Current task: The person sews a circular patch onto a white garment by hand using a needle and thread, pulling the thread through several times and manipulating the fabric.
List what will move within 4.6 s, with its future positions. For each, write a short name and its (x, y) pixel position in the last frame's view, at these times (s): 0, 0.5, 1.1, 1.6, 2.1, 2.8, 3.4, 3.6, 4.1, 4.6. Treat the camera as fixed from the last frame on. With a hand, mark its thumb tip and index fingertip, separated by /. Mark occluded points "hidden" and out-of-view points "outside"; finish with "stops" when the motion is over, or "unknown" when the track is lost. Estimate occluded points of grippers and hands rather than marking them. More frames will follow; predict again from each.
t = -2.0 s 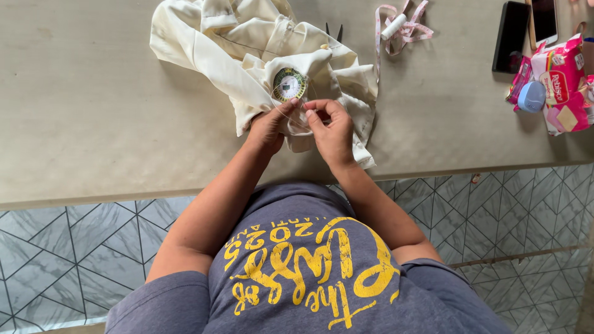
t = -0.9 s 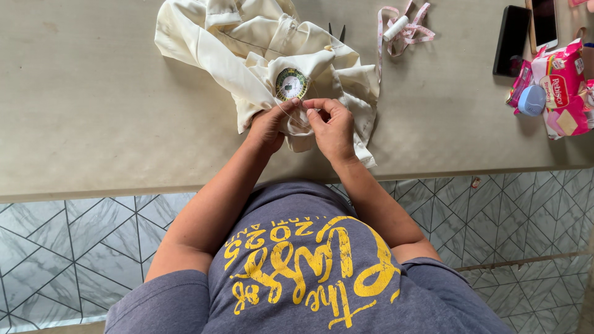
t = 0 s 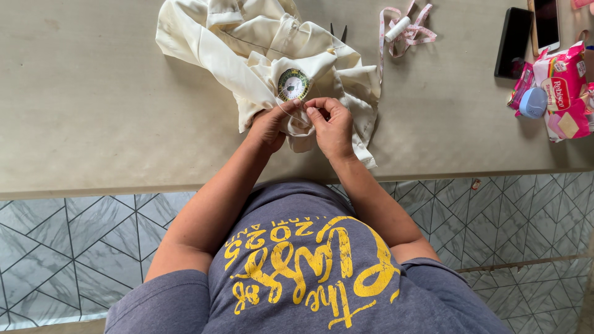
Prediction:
sewing needle with white thread: (303, 104) (305, 103) (304, 98) (347, 104) (389, 110) (424, 106) (314, 100) (308, 100) (298, 100) hidden
left hand: (294, 102)/(297, 97) (297, 102)/(298, 96) (298, 103)/(302, 101) (295, 98)/(295, 89) (285, 80)/(288, 76) (286, 83)/(286, 76) (290, 93)/(289, 84) (290, 91)/(290, 83) (292, 92)/(290, 86) (291, 98)/(288, 89)
right hand: (309, 108)/(307, 106) (309, 107)/(308, 106) (303, 96)/(319, 86) (281, 112)/(285, 114) (416, 89)/(416, 92) (435, 85)/(440, 83) (310, 101)/(313, 98) (305, 102)/(308, 102) (301, 108)/(303, 106) (315, 85)/(315, 87)

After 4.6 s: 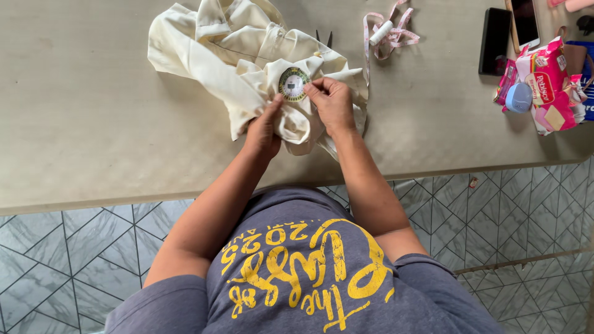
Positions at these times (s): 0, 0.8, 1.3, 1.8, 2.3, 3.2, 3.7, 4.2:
left hand: (282, 101)/(279, 92) (267, 130)/(273, 115) (244, 130)/(230, 118) (248, 106)/(232, 102) (234, 105)/(262, 109) (290, 115)/(292, 107) (294, 114)/(292, 104) (284, 108)/(283, 100)
right hand: (305, 86)/(306, 89) (312, 84)/(312, 85) (324, 87)/(325, 86) (322, 85)/(324, 87) (315, 84)/(316, 86) (299, 96)/(304, 97) (260, 28)/(249, 16) (223, 176)/(220, 173)

